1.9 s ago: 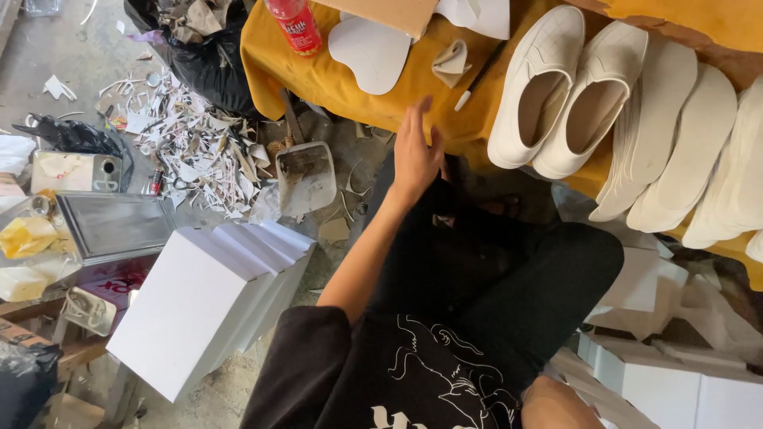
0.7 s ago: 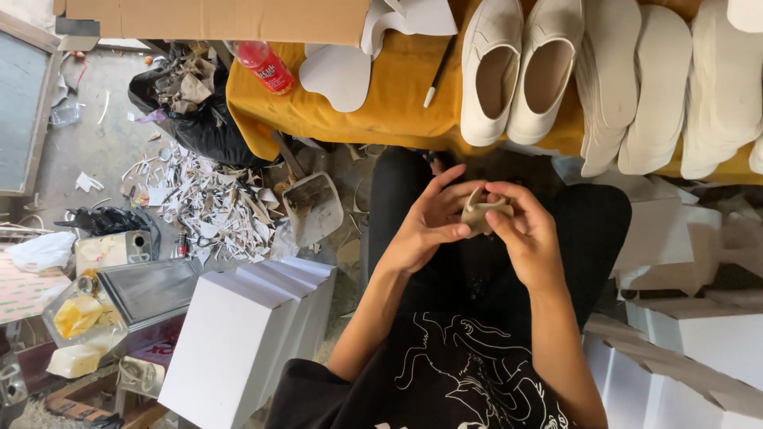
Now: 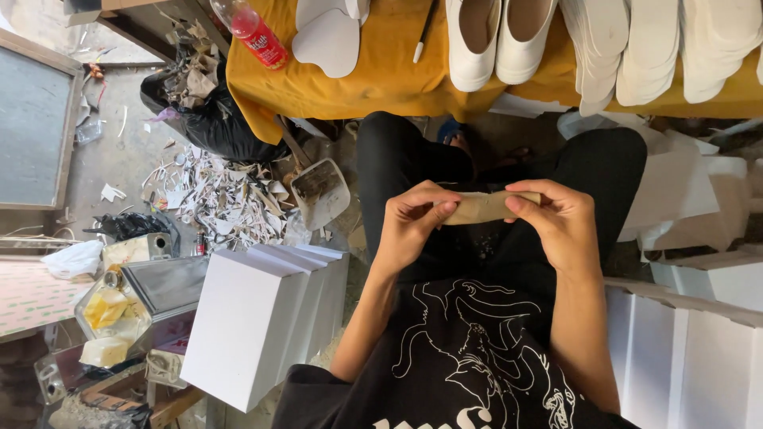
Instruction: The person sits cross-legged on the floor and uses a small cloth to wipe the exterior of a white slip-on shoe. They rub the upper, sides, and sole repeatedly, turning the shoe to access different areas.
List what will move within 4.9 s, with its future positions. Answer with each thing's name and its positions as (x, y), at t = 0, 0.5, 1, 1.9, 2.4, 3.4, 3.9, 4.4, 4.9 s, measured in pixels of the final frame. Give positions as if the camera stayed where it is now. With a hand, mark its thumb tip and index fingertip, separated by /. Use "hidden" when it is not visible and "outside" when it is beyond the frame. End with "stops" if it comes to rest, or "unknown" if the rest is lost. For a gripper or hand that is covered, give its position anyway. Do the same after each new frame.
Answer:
small beige cloth: (486, 207) (487, 210) (489, 214) (479, 179) (481, 180) (504, 147) stops
plastic bottle with red label: (250, 30) (250, 30) (250, 30) (250, 30) (295, 54) (421, 123) (442, 121) (447, 125) (385, 95)
left hand: (459, 206)/(460, 195) (465, 212)/(457, 214) (481, 201)/(477, 182) (459, 173)/(453, 161) unknown
right hand: (507, 202)/(511, 192) (513, 201)/(517, 191) (499, 210)/(497, 200) (483, 187)/(484, 177) (482, 179)/(483, 177) (492, 149)/(498, 136) (491, 147)/(496, 135) (493, 148)/(497, 138) (511, 154)/(522, 146)

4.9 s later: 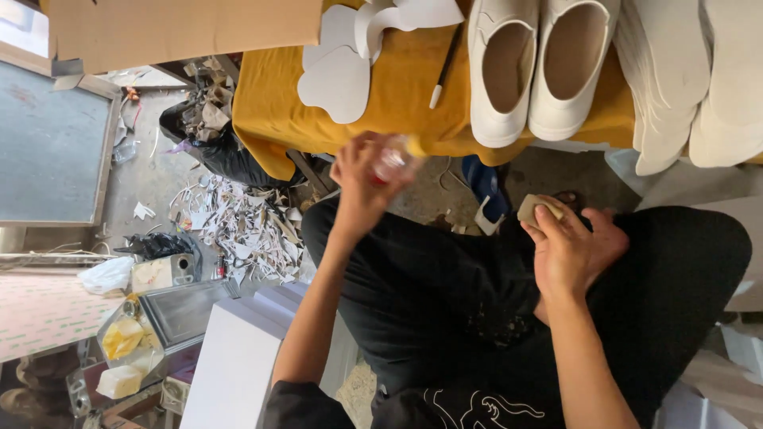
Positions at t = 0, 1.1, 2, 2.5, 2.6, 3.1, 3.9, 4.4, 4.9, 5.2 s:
small beige cloth: (535, 211) (531, 203) (544, 200) (571, 222) (552, 228) (469, 251) (448, 272) (456, 244) (399, 295) (404, 277)
plastic bottle with red label: (391, 160) (263, 74) (273, 69) (273, 69) hidden hidden hidden hidden hidden hidden
white slip-on shoe: (573, 62) (573, 62) (587, 28) (439, 293) (413, 304) (395, 289) (396, 289) (387, 274) stops
left hand: (411, 179)/(390, 148) (275, 64)/(212, 53) outside (391, 309)/(434, 287) (371, 311)/(410, 291) (349, 295)/(385, 274) (321, 312)/(374, 286) (317, 301)/(366, 277) (314, 302)/(361, 275) (311, 305)/(359, 279)
right hand: (547, 215)/(562, 206) (528, 196)/(534, 191) (552, 194)/(560, 188) (564, 226)/(585, 226) (549, 228)/(550, 221) (468, 249)/(465, 245) (438, 272)/(450, 267) (446, 243)/(452, 243) (394, 283)/(396, 281) (397, 281)/(391, 281)

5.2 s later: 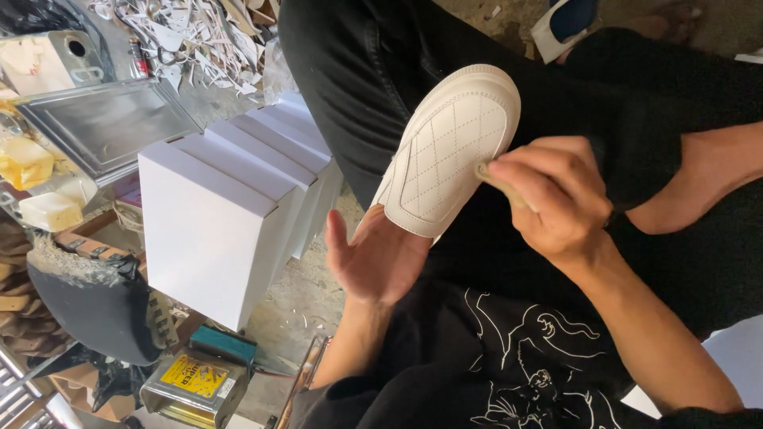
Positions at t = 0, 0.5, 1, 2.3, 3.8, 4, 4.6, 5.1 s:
small beige cloth: (495, 181) (481, 238) (523, 215) (526, 187) (460, 262) (549, 197) (478, 220) (544, 104)
white slip-on shoe: (447, 156) (444, 160) (448, 163) (446, 176) stops
left hand: (325, 210)/(413, 176) (369, 221)/(411, 189) (452, 216)/(445, 161) (457, 237)/(447, 186) (430, 227)/(439, 185) (425, 228)/(430, 172) (425, 231)/(436, 174) (423, 228)/(441, 166)
right hand: (480, 186)/(467, 183) (484, 226)/(477, 217) (518, 207)/(521, 210) (495, 188)/(510, 192) (442, 246)/(456, 249) (536, 184)/(540, 192) (466, 201)/(479, 197) (510, 103)/(536, 96)

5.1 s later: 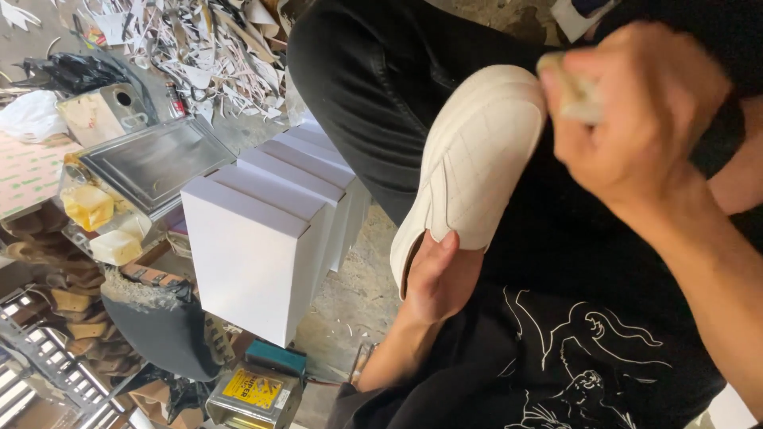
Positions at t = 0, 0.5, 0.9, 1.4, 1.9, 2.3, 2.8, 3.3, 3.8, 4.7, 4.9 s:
small beige cloth: (570, 89) (595, 134) (550, 161) (504, 136) (512, 154) (485, 173) (480, 198) (515, 218) (523, 230) (537, 252) (517, 199)
white slip-on shoe: (469, 176) (468, 193) (424, 185) (412, 188) (413, 192) (415, 184) (429, 188) (444, 190) (556, 236) (510, 203) (468, 182)
left hand: (451, 234)/(465, 167) (472, 230)/(483, 202) (457, 189)/(453, 223) (467, 186)/(466, 204) (462, 187)/(465, 202) (459, 191)/(461, 214) (433, 265)/(459, 200) (399, 230)/(448, 186) (416, 218)/(502, 221) (451, 266)/(515, 190) (407, 233)/(471, 160)
right hand: (531, 93)/(560, 81) (547, 138)/(571, 105) (519, 169)/(531, 139) (484, 118)/(498, 112) (478, 135)/(495, 129) (453, 161)/(473, 163) (448, 184)/(463, 186) (486, 200)/(500, 196) unknown

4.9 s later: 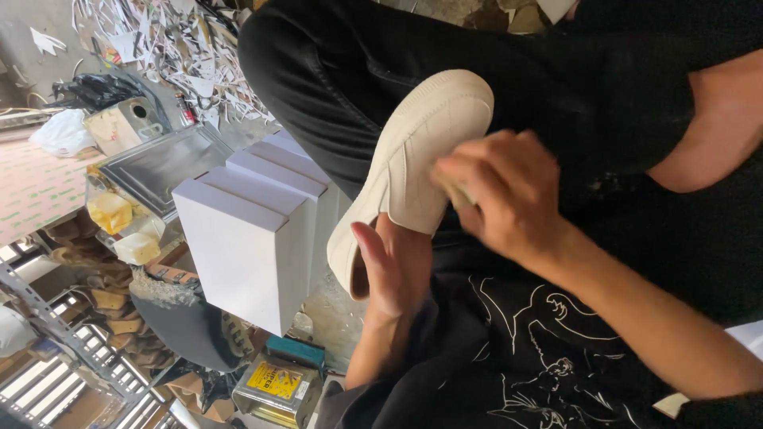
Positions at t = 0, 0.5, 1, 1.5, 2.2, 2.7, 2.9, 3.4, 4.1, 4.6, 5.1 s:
small beige cloth: (453, 188) (532, 94) (581, 123) (601, 167) (615, 187) (586, 192) (583, 222) (566, 215) (509, 210) (412, 205) (440, 224)
white slip-on shoe: (410, 175) (417, 158) (418, 176) (446, 196) (468, 203) (461, 203) (468, 210) (465, 212) (417, 189) (401, 189) (405, 195)
left hand: (350, 224)/(418, 154) (328, 194)/(405, 141) (408, 222)/(417, 168) (467, 243)/(477, 206) (510, 256)/(524, 246) (520, 244)/(521, 258) (525, 252)/(533, 249) (523, 252)/(516, 266) (445, 224)/(447, 233) (439, 230)/(442, 239) (442, 226)/(439, 239)
right hand: (442, 165)/(449, 158) (494, 96)/(512, 82) (548, 117)/(552, 92) (569, 158)/(578, 143) (544, 186)/(558, 178) (533, 194)/(551, 178) (523, 219)/(539, 204) (498, 225)/(517, 221) (481, 209)/(488, 193) (398, 197)/(407, 196) (425, 197)/(431, 204)

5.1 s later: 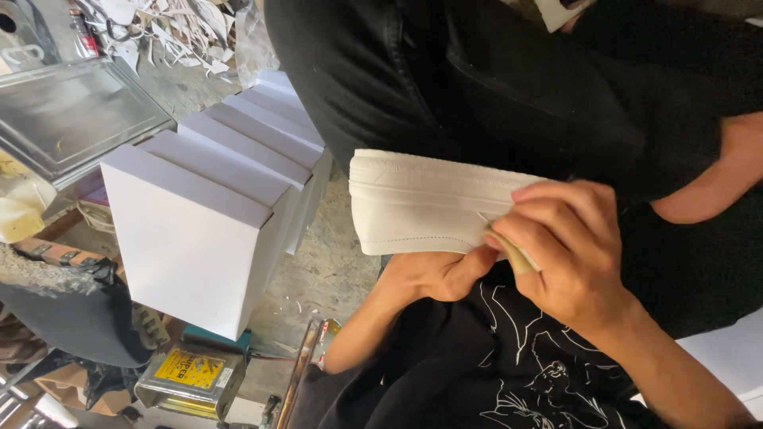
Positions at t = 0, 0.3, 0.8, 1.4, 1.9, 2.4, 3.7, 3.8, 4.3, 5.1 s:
small beige cloth: (511, 251) (485, 239) (499, 247) (448, 221) (427, 213) (567, 272) (535, 259) (496, 248) (429, 216) (415, 245)
white slip-on shoe: (447, 205) (436, 204) (436, 214) (406, 212) (397, 220) (469, 215) (459, 206) (442, 208) (395, 189) (476, 274)
left hand: (493, 247)/(482, 258) (485, 248)/(473, 256) (492, 251)/(478, 242) (479, 254)/(475, 238) (482, 260)/(482, 248) (504, 262)/(478, 274) (497, 250)/(465, 253) (494, 249)/(470, 246) (497, 255)/(490, 239) (489, 330)/(497, 294)
right hand: (495, 219)/(499, 226) (473, 216)/(477, 225) (481, 236)/(479, 228) (441, 177)/(433, 200) (421, 163)/(410, 184) (557, 265)/(551, 246) (531, 225)/(517, 237) (506, 209)/(485, 224) (444, 183)/(420, 198) (446, 224)/(419, 240)

